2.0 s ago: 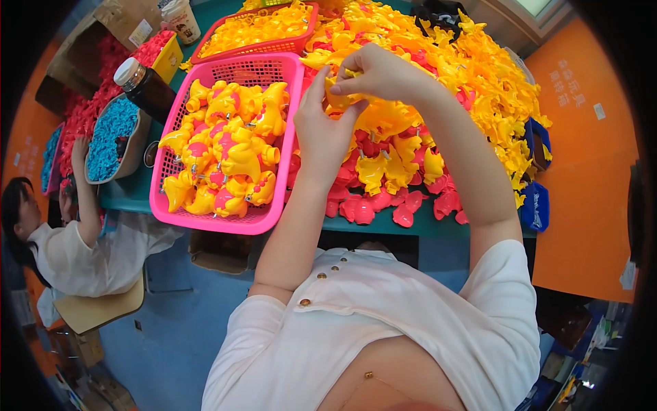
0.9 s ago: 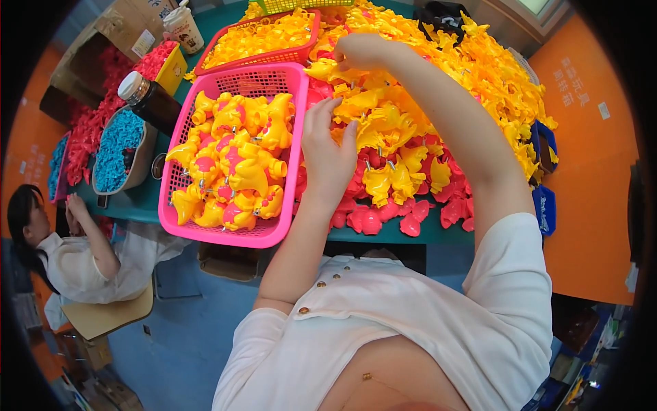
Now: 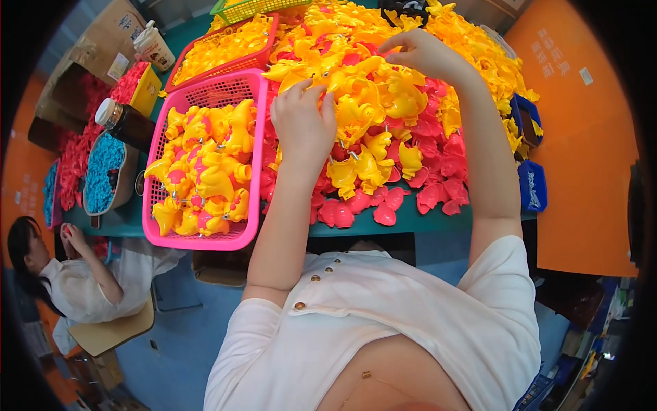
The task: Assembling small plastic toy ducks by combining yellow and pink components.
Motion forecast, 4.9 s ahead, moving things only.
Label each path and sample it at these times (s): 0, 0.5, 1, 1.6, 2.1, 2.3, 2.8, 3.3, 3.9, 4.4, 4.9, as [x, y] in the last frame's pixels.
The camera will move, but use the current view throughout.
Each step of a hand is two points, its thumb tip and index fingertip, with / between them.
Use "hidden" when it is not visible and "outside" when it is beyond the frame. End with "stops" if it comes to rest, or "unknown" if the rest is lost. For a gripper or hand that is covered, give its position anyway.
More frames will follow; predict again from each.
left hand: [331, 100]/[325, 86] [322, 75]/[315, 63] [315, 46]/[308, 47] [321, 48]/[312, 39] [351, 74]/[346, 69] [354, 75]/[348, 71] [350, 78]/[357, 71] [354, 81]/[359, 70] [389, 103]/[392, 82] [377, 73]/[366, 72] [378, 82]/[380, 72]
right hand: [388, 64]/[385, 54] [339, 58]/[328, 52] [339, 47]/[337, 48] [438, 20]/[426, 32] [389, 55]/[385, 44] [391, 65]/[384, 53] [395, 81]/[386, 61] [430, 91]/[430, 74] [445, 109]/[442, 101] [443, 93]/[443, 84] [405, 56]/[411, 47]

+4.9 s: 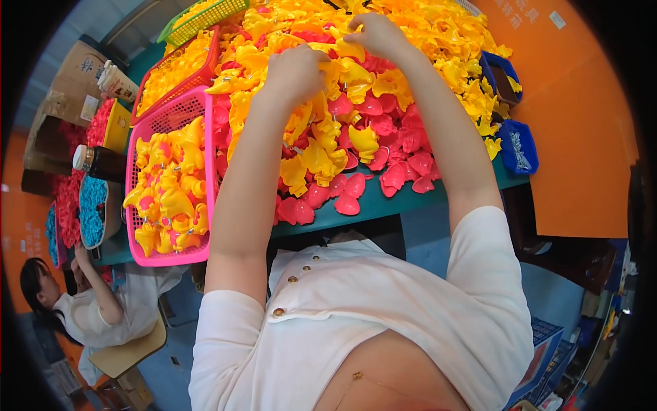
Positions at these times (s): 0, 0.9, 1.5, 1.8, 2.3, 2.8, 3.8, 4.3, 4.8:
handful of small yellow parts: hidden hidden hidden hidden hidden hidden [404, 17] [411, 27] [417, 37]
left hand: [319, 70]/[321, 59] [301, 63]/[295, 63] [296, 62]/[291, 63] [351, 48]/[334, 34] [316, 48]/[312, 34] [317, 67]/[307, 46] [281, 26]/[278, 22] [291, 19]/[294, 9] [260, 29]/[263, 19]
right hand: [348, 36]/[354, 25] [389, 76]/[391, 70] [376, 34]/[389, 39] [376, 40]/[379, 45] [383, 46]/[386, 53] [342, 58]/[338, 44] outside/[401, 8] [355, 13]/[352, 14] [359, 42]/[356, 40]

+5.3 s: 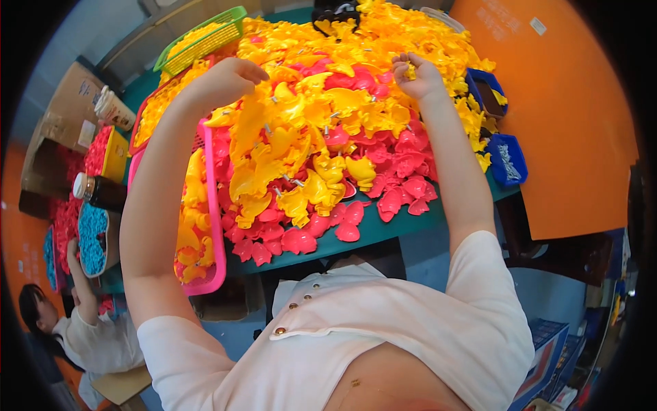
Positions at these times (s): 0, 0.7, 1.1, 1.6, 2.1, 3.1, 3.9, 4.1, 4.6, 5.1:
yellow duck shell half with metal pin: [294, 206] [294, 206] [294, 206] [294, 206] [294, 206] [294, 206] [294, 206] [301, 211] [276, 238] [312, 252]
small pink plastic insert: hidden hidden hidden hidden hidden hidden [330, 234] [324, 234] [350, 213] [323, 236]
handful of small yellow parts: [410, 70] [282, 19] [197, 7] hidden hidden hidden hidden hidden hidden hidden
left hand: [262, 88]/[267, 81] [258, 15]/[271, 7] [185, 6]/[188, 9] outside [314, 288]/[323, 282] [320, 221]/[315, 217] [293, 203]/[274, 200] [291, 203]/[281, 198] [270, 226]/[262, 213] [321, 245]/[315, 234]
right hand: [406, 50]/[398, 52] outside [407, 137]/[400, 131] [494, 168]/[489, 157] [411, 210]/[410, 204] [403, 194]/[407, 180] [331, 242]/[327, 229] [329, 236]/[323, 227] [354, 219]/[352, 209] [334, 239]/[330, 233]

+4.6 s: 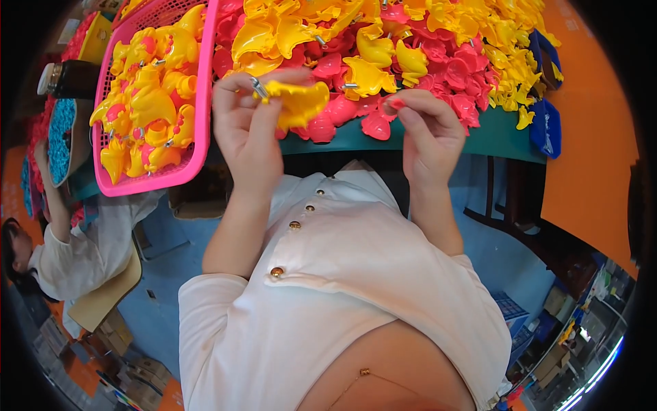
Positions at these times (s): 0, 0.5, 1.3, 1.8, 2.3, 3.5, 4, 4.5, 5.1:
yellow duck shell half with metal pin: [298, 103] [334, 141] [337, 152] [313, 146] [340, 135] [360, 136] [398, 150] [406, 151] [414, 133]
pink belly piece: [377, 125] [377, 125] [377, 125] [377, 125] [382, 144] [360, 139] [375, 148] [381, 150] [386, 133]
small pink plastic insert: [395, 104] [349, 124] hidden hidden hidden hidden [394, 132] [398, 133] [406, 111]
left hand: [282, 94]/[273, 74] [343, 136]/[335, 121] [349, 141]/[344, 139] [307, 125]/[322, 124] [319, 107]/[349, 98] [342, 106]/[379, 105] [366, 126]/[390, 132] [371, 131]/[391, 140] [373, 108]/[398, 113]
right hand: [398, 113]/[400, 99] [361, 132]/[360, 122] [364, 148]/[360, 139] [377, 145]/[383, 125] [382, 158]/[378, 145] [360, 153]/[363, 136] [503, 124]/[511, 118] [505, 58]/[513, 52] [511, 64]/[510, 55]

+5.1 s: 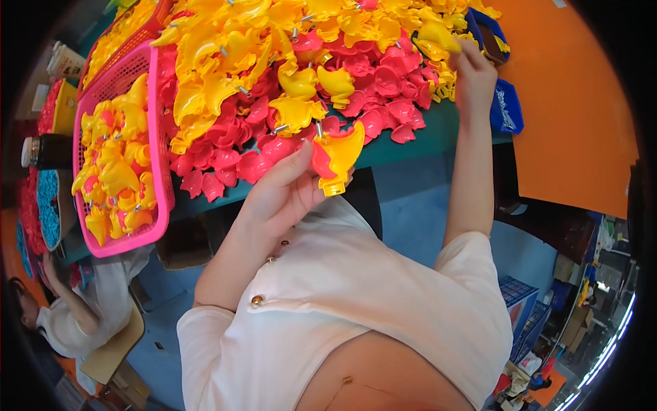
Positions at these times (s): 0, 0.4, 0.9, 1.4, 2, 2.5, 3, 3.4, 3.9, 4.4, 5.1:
yellow duck shell half with metal pin: [340, 157] [335, 166] [328, 169] [321, 148] [317, 152] [316, 161] [318, 163] [317, 157] [327, 220] [311, 164] [313, 182]
pink belly piece: [322, 161] [313, 172] [308, 177] [302, 157] [306, 155] [317, 156] [318, 163] [313, 160] [305, 164] [298, 168] [300, 186]
plain yellow duck shell half: [438, 38] [337, 127] [324, 131] [363, 141] [359, 147] [343, 153] [342, 160] [338, 148] [340, 215] [325, 160] [316, 171]
small pink plastic insert: [340, 135] [343, 144] [336, 148] [319, 125] [319, 124] hidden hidden hidden hidden hidden hidden
left hand: [304, 142]/[335, 138] [300, 152]/[329, 147] [304, 158]/[323, 146] [302, 147]/[309, 135] [313, 149]/[316, 131] [321, 162]/[315, 127] [327, 174]/[314, 128] [334, 180]/[314, 121] [352, 199]/[356, 173] [344, 172]/[335, 162] [322, 180]/[312, 162]
right hand: [450, 56]/[448, 46] [360, 153]/[345, 119] [329, 160]/[326, 114] [344, 184]/[363, 112] [347, 181]/[357, 118] [339, 181]/[343, 124] [340, 187]/[335, 134] [353, 166]/[344, 110] [355, 161]/[334, 152] [451, 100]/[453, 96] [324, 191]/[325, 166]

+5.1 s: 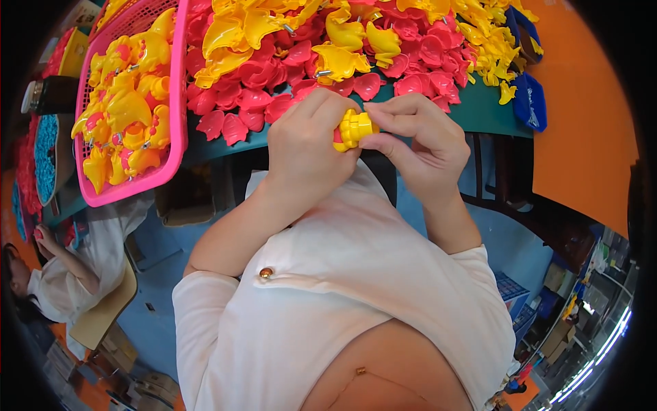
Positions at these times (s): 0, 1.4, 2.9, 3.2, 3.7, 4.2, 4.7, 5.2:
yellow duck shell half with metal pin: [339, 62] [281, 134] [338, 115] [339, 115] [351, 116] [353, 134] [345, 128] [348, 133]
pink belly piece: [368, 86] [368, 86] [336, 109] [336, 110] [346, 121] [337, 134] [333, 126] [334, 132]
left hand: [360, 132]/[354, 110] [245, 97]/[295, 93] [304, 77]/[346, 74] [310, 76]/[352, 75] [342, 97]/[364, 87] [326, 113]/[350, 117] [326, 107]/[341, 107] [329, 113]/[340, 112]
right hand: [365, 143]/[373, 114] [368, 110]/[369, 92] [343, 116]/[343, 94] [344, 117]/[344, 98] [352, 134]/[358, 121] [385, 87]/[390, 80] [357, 106]/[355, 95] [362, 112]/[357, 102]

